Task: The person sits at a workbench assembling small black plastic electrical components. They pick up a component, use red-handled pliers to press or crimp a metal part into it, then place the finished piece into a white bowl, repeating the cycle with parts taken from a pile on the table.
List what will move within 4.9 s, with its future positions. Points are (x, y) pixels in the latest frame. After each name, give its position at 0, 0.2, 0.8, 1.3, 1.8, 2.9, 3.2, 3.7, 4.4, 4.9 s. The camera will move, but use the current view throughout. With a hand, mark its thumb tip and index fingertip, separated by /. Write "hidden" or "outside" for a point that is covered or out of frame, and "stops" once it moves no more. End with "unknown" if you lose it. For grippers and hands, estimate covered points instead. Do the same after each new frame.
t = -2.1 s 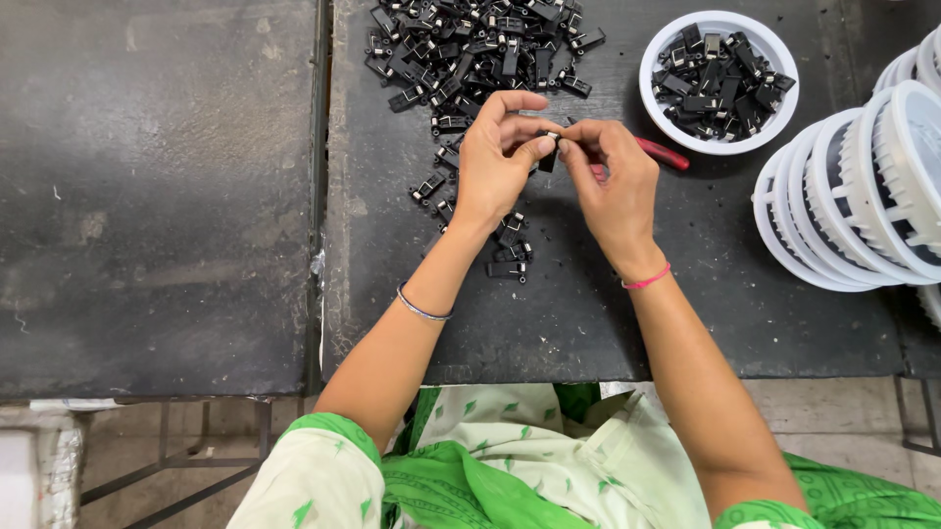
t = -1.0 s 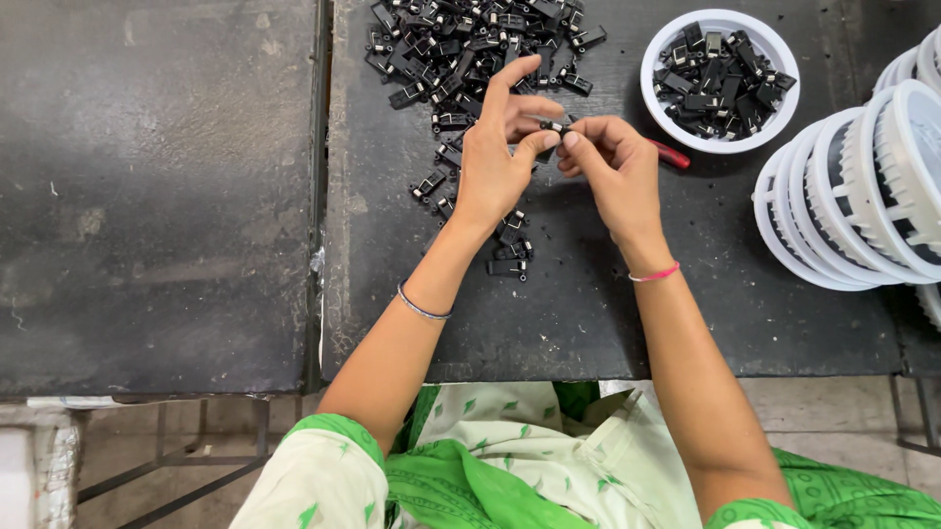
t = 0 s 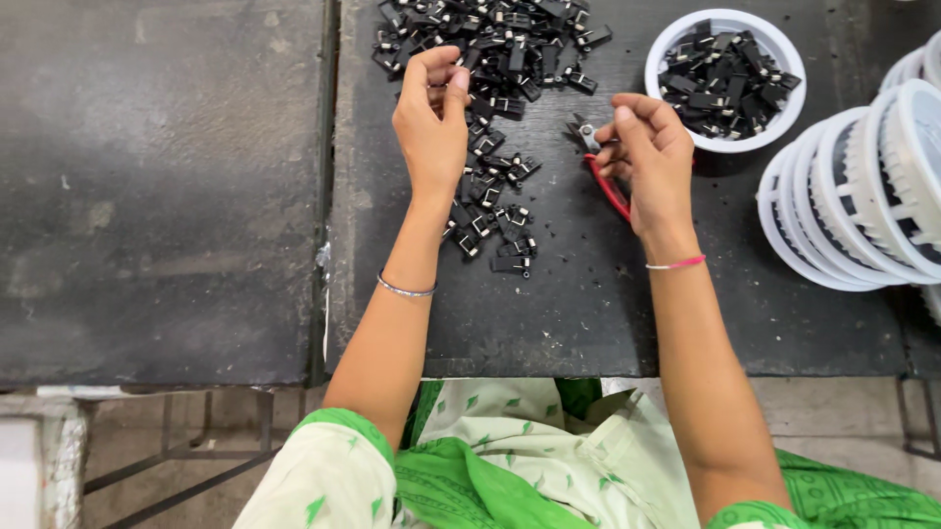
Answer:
red-handled pliers: (603, 159) (603, 159) (603, 159) (603, 159) (603, 159) (603, 159) (603, 159) (603, 159) (603, 159) (567, 133)
small black plastic component: hidden hidden (528, 141) (523, 130) (538, 122) (530, 129) (533, 130) (527, 132) (508, 119) (476, 108)
left hand: (458, 75)/(452, 55) (464, 86)/(467, 75) (494, 122)/(515, 105) (537, 143)/(521, 118) (545, 136)/(541, 102) (535, 119)/(537, 111) (538, 116)/(542, 116) (533, 116)/(535, 116) (537, 113)/(541, 105) (503, 89)/(505, 85)
right hand: (623, 113)/(615, 105) (596, 122)/(592, 115) (587, 118)/(580, 116) (579, 112)/(573, 110) (549, 129)/(560, 126) (552, 125)/(556, 118) (551, 128)/(558, 125) (547, 135)/(555, 136) (563, 116)/(553, 119) (558, 151)/(592, 103)

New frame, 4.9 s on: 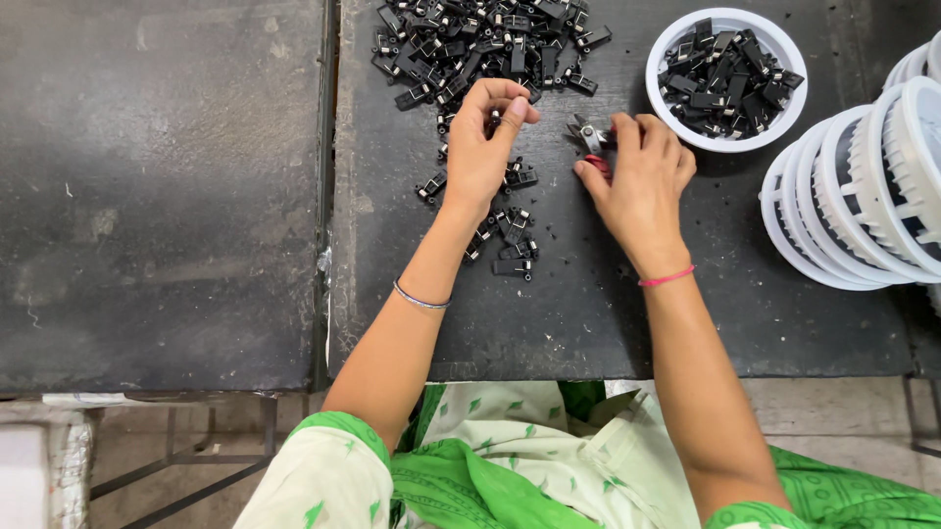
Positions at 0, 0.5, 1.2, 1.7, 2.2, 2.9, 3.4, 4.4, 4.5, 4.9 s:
red-handled pliers: (600, 153) (618, 120) (581, 142) (583, 143) (582, 143) (584, 146) (599, 137) (597, 159) stops
small black plastic component: (494, 122) (499, 124) (507, 124) (511, 126) (510, 126) (515, 124) (512, 121) (539, 127) (541, 127) (552, 140)
left hand: (524, 102)/(525, 98) (535, 111)/(540, 102) (543, 112)/(549, 105) (546, 112)/(554, 109) (546, 113)/(553, 109) (552, 115)/(558, 110) (548, 112)/(556, 104) (542, 131)/(552, 97) (543, 129)/(549, 97) (549, 125)/(558, 114)
right hand: (579, 168)/(617, 117) (606, 126)/(623, 107) (567, 150)/(584, 121) (574, 152)/(588, 114) (571, 151)/(586, 120) (558, 152)/(588, 135) (568, 146)/(613, 98) (606, 126)/(613, 122) (598, 125)/(600, 121) (586, 132)/(582, 123)

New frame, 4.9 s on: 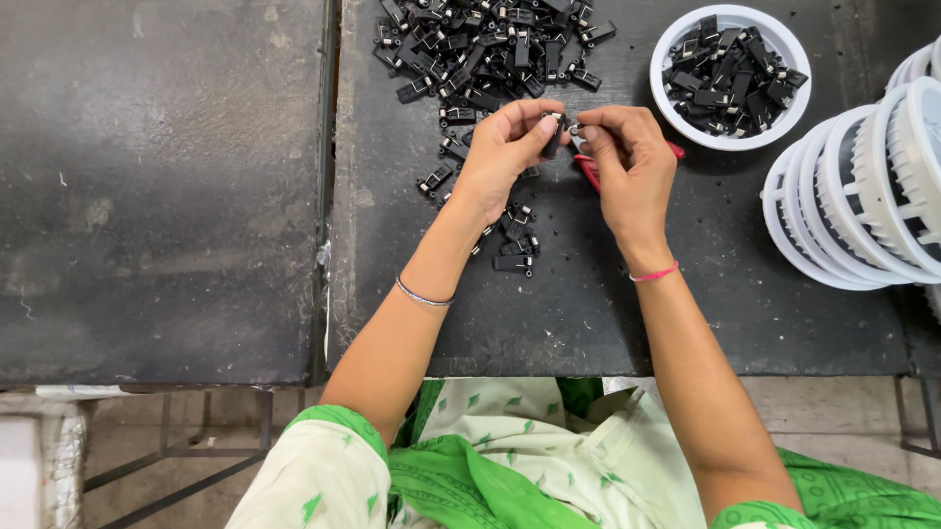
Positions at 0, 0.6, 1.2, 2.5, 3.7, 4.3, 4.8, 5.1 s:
small black plastic component: hidden hidden hidden hidden hidden (503, 117) (511, 120) (528, 109)
left hand: (551, 121)/(561, 110) (565, 128)/(574, 117) (567, 136)/(573, 125) (562, 140)/(567, 130) (455, 58)/(453, 48) (511, 121)/(496, 110) (516, 131)/(504, 120) (534, 117)/(523, 103)
right hand: (588, 129)/(585, 120) (588, 130)/(600, 113) (588, 141)/(597, 134) (581, 145)/(585, 139) (629, 114)/(624, 113) (620, 116)/(617, 115) stops

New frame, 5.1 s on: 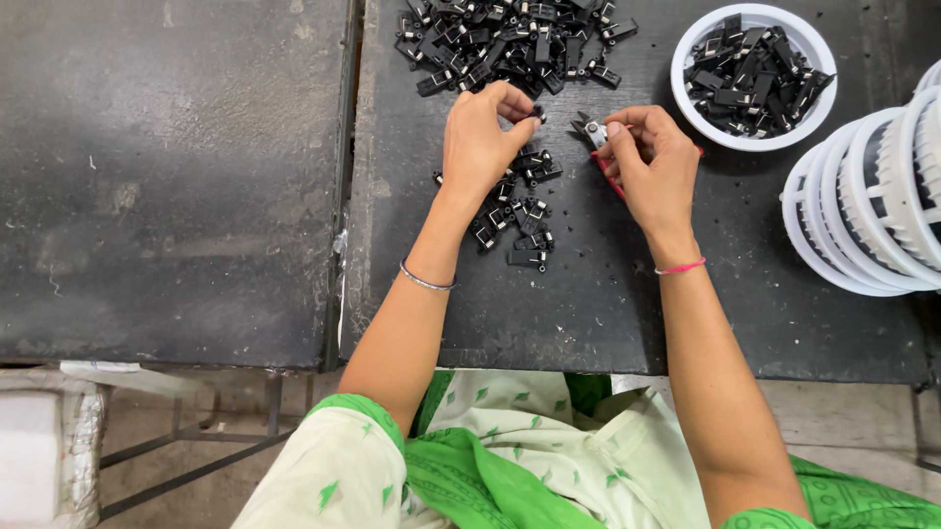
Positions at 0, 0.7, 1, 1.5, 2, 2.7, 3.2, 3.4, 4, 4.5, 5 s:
red-handled pliers: (606, 151) (606, 151) (606, 151) (606, 151) (606, 151) (606, 151) (602, 150) (599, 143) (634, 125) (594, 144) (592, 146)
small black plastic component: (529, 115) (572, 132) (582, 126) (569, 136) (570, 135) (540, 133) (501, 113) (505, 117) (512, 118) (518, 122) (519, 124)
left hand: (535, 123)/(525, 109) (582, 139)/(589, 101) (578, 138)/(570, 78) (571, 126)/(576, 116) (567, 124)/(574, 117) (581, 131)/(588, 118) (530, 95)/(531, 90) (542, 97)/(545, 86) (550, 106)/(555, 95) (554, 112)/(561, 105) (556, 117)/(560, 111)
right hand: (613, 125)/(611, 124) (591, 132)/(590, 135) (598, 131)/(599, 131) (586, 137)/(586, 131) (586, 139)/(586, 146) (591, 133)/(585, 133) (583, 165)/(619, 120) (588, 156)/(620, 112) (627, 134)/(647, 110) (578, 150)/(603, 119) (571, 153)/(600, 125)

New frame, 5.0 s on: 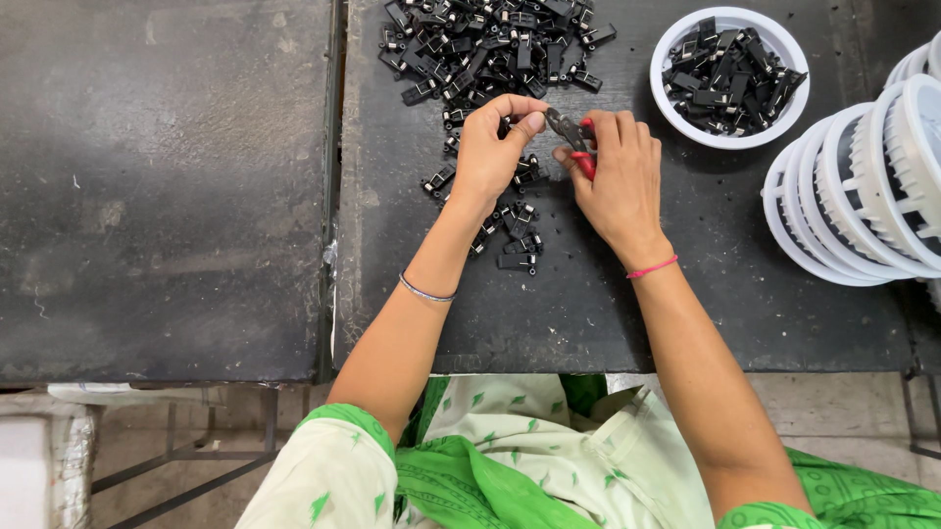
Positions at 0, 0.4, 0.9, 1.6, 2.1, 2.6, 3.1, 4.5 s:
red-handled pliers: (578, 144) (576, 145) (580, 148) (590, 147) (596, 151) stops
small black plastic component: (504, 126) (503, 128) (505, 128) (500, 130) (519, 139) (527, 129) (553, 141) (558, 151)
left hand: (540, 117)/(544, 111) (537, 119)/(542, 114) (541, 121)/(544, 115) (535, 121)/(542, 113) (560, 136)/(562, 130) (535, 127)/(543, 98) (547, 125)/(558, 115) (558, 140)/(565, 127)
right hand: (557, 153)/(584, 123) (548, 155)/(583, 127) (558, 152)/(589, 140) (561, 159)/(610, 111) (570, 136)/(574, 121) (593, 125)/(595, 119) (582, 131)/(578, 121) (576, 137)/(589, 132)

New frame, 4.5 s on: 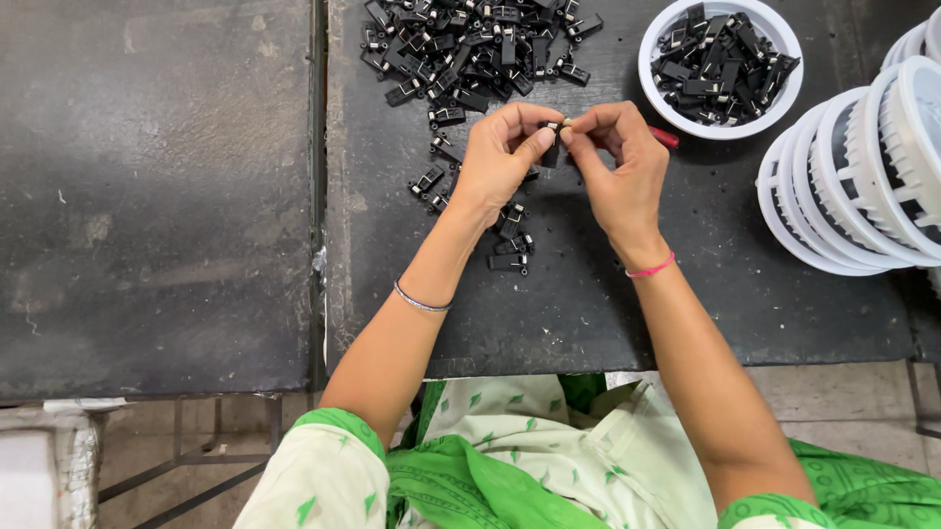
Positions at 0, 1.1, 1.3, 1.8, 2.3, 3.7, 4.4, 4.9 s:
small black plastic component: (551, 145) (548, 139) (545, 135) (577, 111) hidden hidden hidden hidden
small black plastic component: hidden hidden hidden hidden hidden (530, 148) (550, 128) (546, 135)
left hand: (551, 134)/(558, 121) (545, 131)/(552, 119) (541, 131)/(550, 118) (539, 121)/(526, 76) (486, 87)/(487, 73) (547, 155)/(540, 111) (537, 113)/(558, 111) (546, 129)/(549, 103)
right hand: (569, 131)/(582, 126) (570, 132)/(569, 129) (565, 133)/(563, 131) (609, 107)/(601, 112) (622, 99)/(617, 96) (550, 142)/(553, 129) (575, 123)/(573, 115) (564, 129)/(565, 123)

